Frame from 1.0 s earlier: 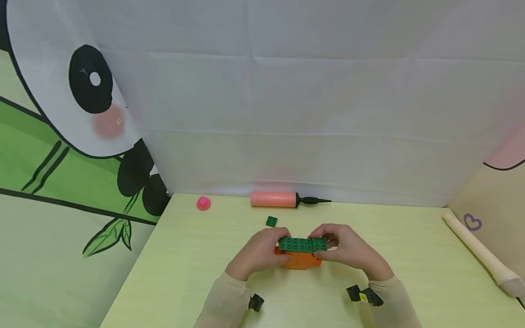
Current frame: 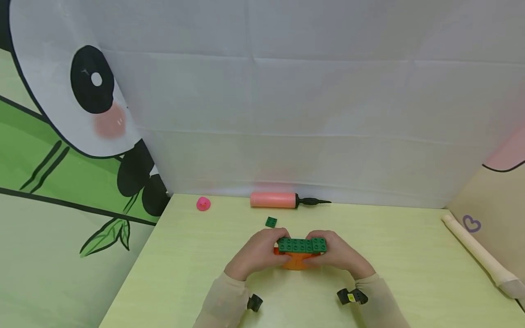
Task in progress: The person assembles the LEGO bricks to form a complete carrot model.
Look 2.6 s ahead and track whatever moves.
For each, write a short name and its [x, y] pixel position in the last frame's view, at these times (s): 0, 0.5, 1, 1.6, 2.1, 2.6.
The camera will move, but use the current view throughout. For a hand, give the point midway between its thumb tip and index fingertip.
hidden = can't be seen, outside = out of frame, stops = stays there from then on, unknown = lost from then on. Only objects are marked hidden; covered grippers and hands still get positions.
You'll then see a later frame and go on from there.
left hand: [283, 251] [284, 246] [264, 226] [266, 219] stops

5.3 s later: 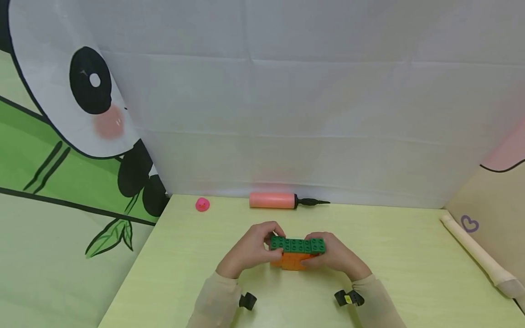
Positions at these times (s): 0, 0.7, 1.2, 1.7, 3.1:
orange and green LEGO carrot model: [297, 255] [304, 248] [303, 248] [303, 240] [302, 246]
small green square LEGO brick: [277, 242] [284, 235] [285, 234] [284, 217] [284, 224]
right hand: [295, 256] [305, 250] [313, 249] [314, 241] [311, 245]

